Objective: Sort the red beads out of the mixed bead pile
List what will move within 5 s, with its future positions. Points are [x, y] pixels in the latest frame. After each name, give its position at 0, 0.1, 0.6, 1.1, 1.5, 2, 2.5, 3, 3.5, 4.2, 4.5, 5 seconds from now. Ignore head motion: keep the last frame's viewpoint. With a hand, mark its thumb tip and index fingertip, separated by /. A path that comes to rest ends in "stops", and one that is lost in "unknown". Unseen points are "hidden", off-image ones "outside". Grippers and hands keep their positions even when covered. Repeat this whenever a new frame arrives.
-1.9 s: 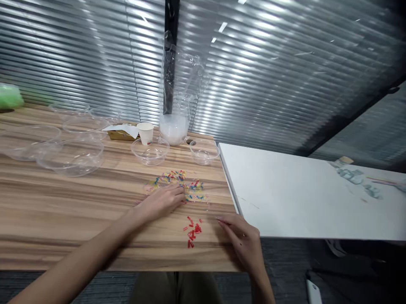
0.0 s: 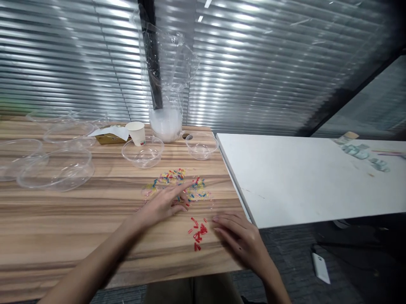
left hand: [184, 205]/[194, 181] [184, 204]/[194, 182] [182, 198]/[194, 187] [185, 205]/[197, 198] [194, 221]/[198, 221] [184, 200]/[189, 193] [180, 190]/[182, 187] [181, 196]/[186, 192] [186, 196]/[189, 193] [179, 193]/[184, 194] [175, 188]/[183, 185] [180, 191]/[182, 194]
right hand: [220, 229]/[211, 222] [219, 228]/[212, 221] [217, 230]/[212, 221] [218, 225]/[211, 221] [218, 220]/[211, 221] [217, 219]/[210, 221] [211, 197]/[209, 201] [191, 202]/[183, 197] [193, 199]/[186, 195] [192, 199]/[186, 195] [190, 209]/[182, 207] [188, 206]/[179, 195]

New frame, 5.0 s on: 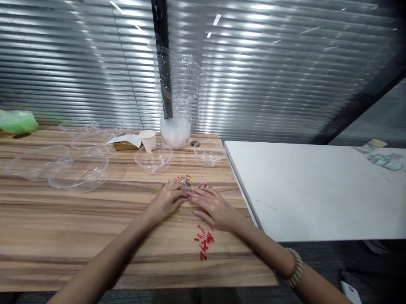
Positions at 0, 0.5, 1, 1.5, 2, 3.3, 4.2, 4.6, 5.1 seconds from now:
pile of mixed colored beads: [187, 185] [186, 186] [178, 188] [178, 188] [185, 187] [185, 186] [175, 191] stops
left hand: [187, 197]/[189, 200] [186, 198]/[188, 199] [189, 207]/[191, 212] [202, 228]/[203, 233] [173, 191]/[184, 179] [171, 188]/[181, 179] [172, 189]/[179, 184] [172, 186]/[178, 183] [175, 181]/[178, 179]
right hand: [195, 213]/[187, 201] [196, 209]/[190, 199] [195, 209]/[188, 199] [201, 210]/[189, 204] [205, 206]/[194, 199] [202, 208]/[194, 207] [178, 188]/[176, 187] [180, 187]/[179, 188] [182, 183]/[180, 185]

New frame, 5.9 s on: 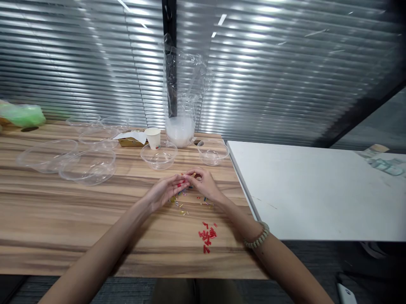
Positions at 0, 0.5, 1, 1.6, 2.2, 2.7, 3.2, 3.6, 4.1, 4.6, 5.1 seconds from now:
pile of mixed colored beads: [184, 191] [184, 191] [184, 191] [184, 191] [194, 186] [189, 182] [188, 183] [185, 183] [189, 184] [183, 183] [183, 183]
small bunch of red beads: [180, 184] [189, 194] hidden hidden [207, 231] stops
left hand: [180, 176]/[187, 177] [193, 191]/[195, 190] [205, 227]/[222, 233] [213, 232]/[221, 242] [191, 188]/[194, 177] [192, 193]/[196, 186] [185, 187]/[191, 183] [181, 184]/[184, 171] [186, 188]/[194, 177] [185, 193]/[200, 179] [194, 216]/[215, 200]
right hand: [185, 176]/[184, 177] [194, 180]/[189, 177] [209, 205]/[197, 197] [209, 215]/[196, 207] [211, 238]/[196, 222] [206, 215]/[195, 206] [196, 186]/[189, 181] [192, 188]/[185, 183] [198, 186]/[191, 185] [201, 182]/[196, 184] [201, 185]/[195, 187]

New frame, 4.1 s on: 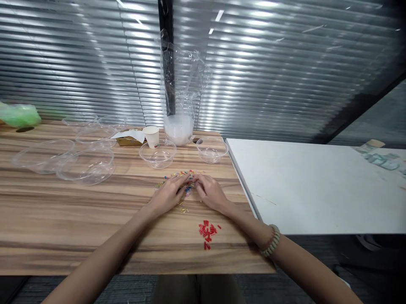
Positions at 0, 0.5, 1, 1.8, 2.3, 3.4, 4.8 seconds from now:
left hand: [186, 187]/[193, 176] [185, 192]/[199, 178] [193, 215]/[215, 198] [183, 183]/[183, 168] [185, 183]/[189, 174] [185, 182]/[186, 172] [187, 186]/[193, 180]
right hand: [198, 184]/[191, 184] [200, 181]/[195, 182] [201, 183]/[194, 186] [195, 185]/[190, 185] [192, 185]/[186, 179] stops

